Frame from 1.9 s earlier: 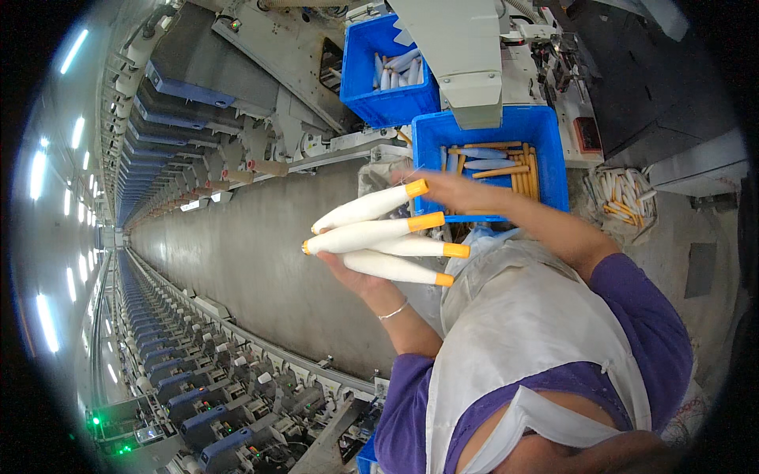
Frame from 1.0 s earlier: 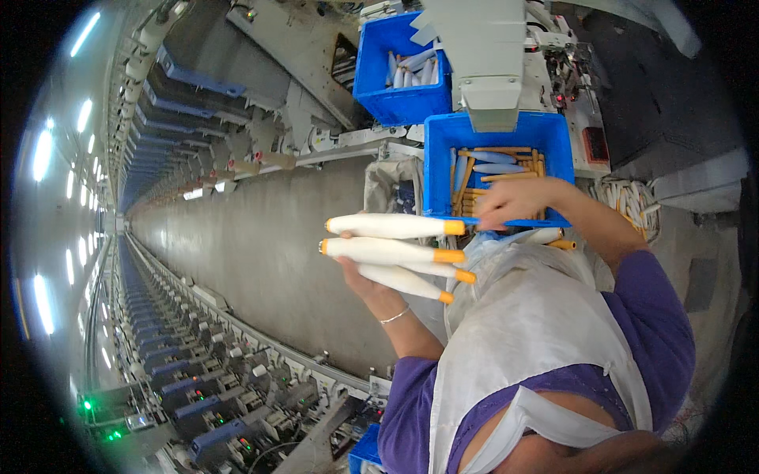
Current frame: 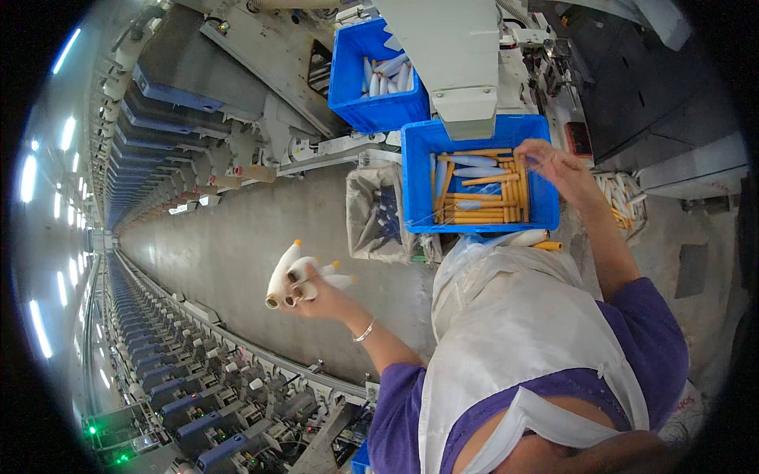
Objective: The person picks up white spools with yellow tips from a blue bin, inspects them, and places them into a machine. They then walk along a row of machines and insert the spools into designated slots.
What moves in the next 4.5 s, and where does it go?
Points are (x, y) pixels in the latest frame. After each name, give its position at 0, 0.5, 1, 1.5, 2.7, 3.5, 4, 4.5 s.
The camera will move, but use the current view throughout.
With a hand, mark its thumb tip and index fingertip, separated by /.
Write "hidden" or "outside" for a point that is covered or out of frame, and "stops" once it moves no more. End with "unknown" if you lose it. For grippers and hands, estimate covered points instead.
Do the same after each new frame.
bunch of four white spools with yellow tips: (299, 280) (309, 257) (235, 282) (451, 225) hidden hidden hidden hidden
white spool with yellow tip: (478, 172) (478, 172) (478, 172) (478, 172) (478, 172) (478, 172) (479, 187) (478, 171)
left hand: (308, 264)/(288, 272) (322, 252)/(307, 249) (247, 273)/(230, 270) (423, 233)/(423, 204) (477, 196)/(465, 182) (352, 343)/(342, 348) (452, 207)/(453, 207) (457, 168)/(452, 163)
right hand: (538, 169)/(528, 169) (620, 124)/(618, 123) (689, 139)/(691, 132) (531, 237)/(485, 215) (584, 28)/(572, 19) (518, 181)/(519, 180) (497, 200)/(492, 188) (493, 184)/(492, 168)

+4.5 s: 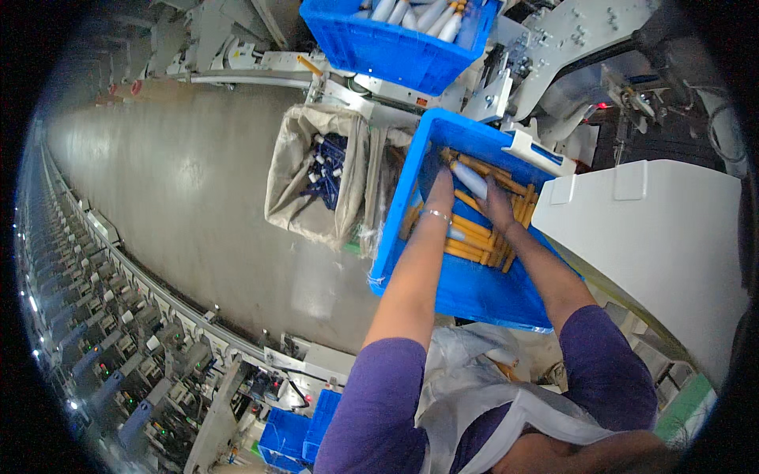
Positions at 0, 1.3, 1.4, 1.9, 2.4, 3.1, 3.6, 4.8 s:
white spool with yellow tip: (471, 181) (435, 328) (404, 307) (343, 274) (344, 316) (231, 321) (238, 336) (253, 346)
pair of white spools with yellow tips: hidden (414, 375) (415, 376) (374, 370) (373, 404) (268, 386) (273, 394) (274, 386)
left hand: (447, 166)/(441, 153) (395, 355)/(402, 294) (399, 345)/(414, 296) (286, 368)/(294, 297) (308, 406)/(305, 344) (192, 390)/(190, 350) (199, 397)/(196, 358) (214, 376)/(216, 348)
right hand: (478, 199)/(485, 179) (470, 384)/(477, 338) (452, 391)/(450, 347) (581, 348)/(570, 340) (516, 383)/(511, 343) (540, 314)/(531, 315) (504, 285)/(496, 268) (429, 248)/(420, 242)

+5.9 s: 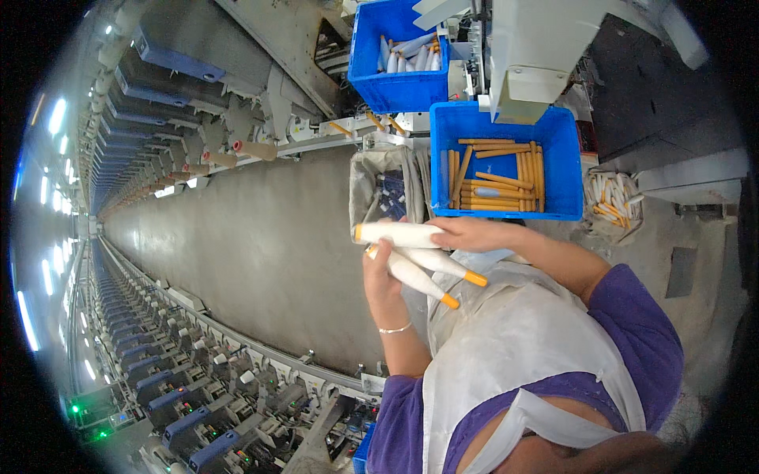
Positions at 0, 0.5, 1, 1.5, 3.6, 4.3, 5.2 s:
white spool with yellow tip: (403, 235) (396, 212) (438, 210) (450, 215) (431, 211) (425, 207) (454, 217)
pair of white spools with yellow tips: (420, 268) (413, 253) (450, 251) (462, 252) (448, 253) (451, 243) (463, 259)
left hand: (379, 242)/(384, 224) (355, 228)/(361, 208) (397, 221)/(399, 200) (416, 214)/(421, 196) (398, 228)/(392, 207) (402, 231)/(389, 209) (417, 232)/(413, 201)
right hand: (437, 232)/(432, 234) (547, 181)/(548, 195) (489, 219)/(472, 197) (500, 222)/(483, 216) (540, 175)/(540, 173) (493, 208)/(495, 211) (521, 220)/(513, 195)

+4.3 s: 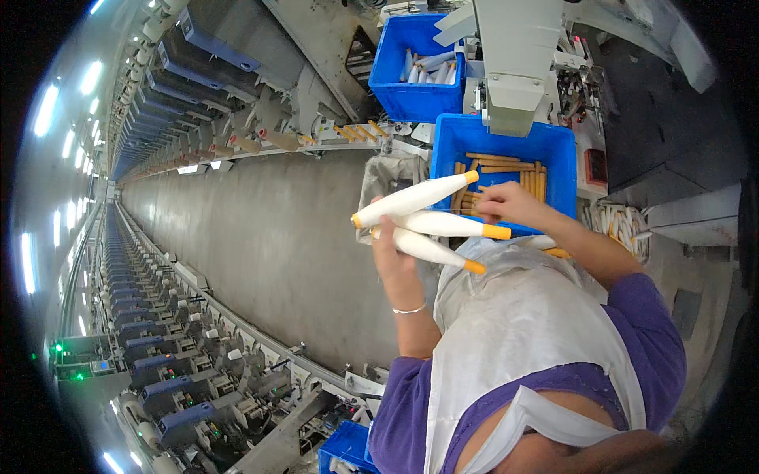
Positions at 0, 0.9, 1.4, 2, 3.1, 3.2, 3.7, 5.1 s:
white spool with yellow tip: (413, 199) (435, 209) (435, 217) (418, 187) (432, 193) (432, 194) (414, 187) (453, 181)
pair of white spools with yellow tips: (433, 236) (441, 250) (440, 255) (433, 224) (432, 234) (432, 236) (421, 227) (452, 223)
left hand: (388, 217)/(381, 199) (399, 217)/(402, 192) (396, 224)/(398, 201) (377, 202)/(380, 180) (377, 202)/(382, 181) (377, 205)/(381, 185) (361, 204)/(366, 187) (408, 182)/(414, 166)
right hand: (479, 210)/(481, 214) (498, 218)/(495, 197) (495, 215)/(507, 219) (559, 180)/(565, 195) (528, 190)/(526, 197) (540, 184)/(541, 194) (687, 201)/(688, 195) (496, 196)/(483, 181)

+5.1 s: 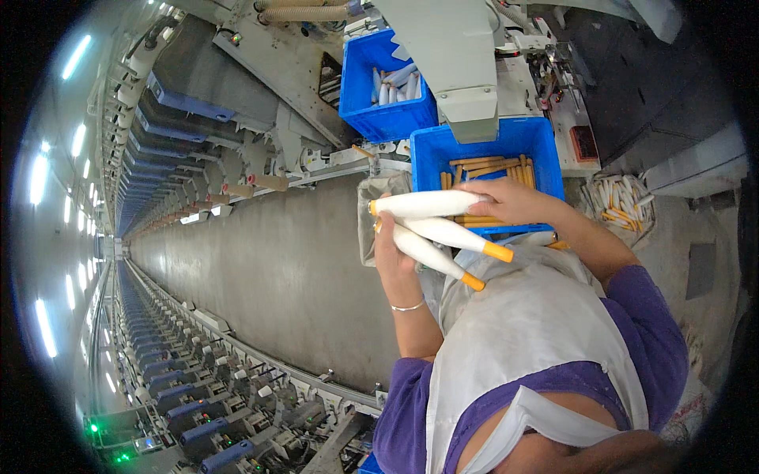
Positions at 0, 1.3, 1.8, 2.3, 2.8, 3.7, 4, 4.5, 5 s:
white spool with yellow tip: (429, 204) (427, 210) (408, 221) (422, 222) (445, 215) (433, 222) (470, 205) hidden hidden
pair of white spools with yellow tips: (436, 244) (435, 249) (424, 258) (436, 259) (451, 260) (441, 260) (461, 241) (393, 211) (410, 216)
left hand: (386, 213)/(390, 195) (375, 222)/(381, 202) (364, 241)/(369, 222) (376, 237)/(381, 216) (392, 230)/(400, 209) (384, 241)/(388, 216) (422, 206)/(425, 189) (382, 159)/(380, 158) (401, 159)/(398, 158)
right hand: (473, 211)/(459, 197) (571, 171)/(560, 146) (652, 136)/(653, 116) (480, 214)/(469, 212) (523, 192)/(518, 199) (571, 161)/(562, 166) (517, 229)/(500, 202) unknown

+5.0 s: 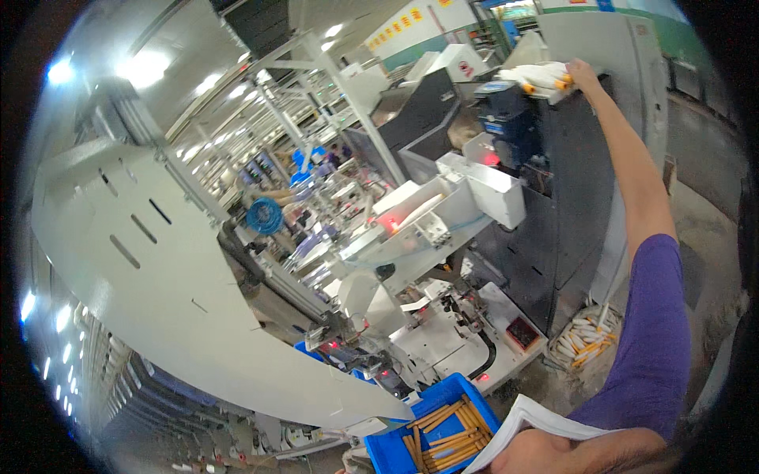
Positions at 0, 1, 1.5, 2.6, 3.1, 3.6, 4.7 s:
left hand: (347, 454)/(346, 452) outside outside outside outside outside outside
right hand: (567, 65)/(569, 60) (500, 418)/(505, 418) outside outside outside outside outside

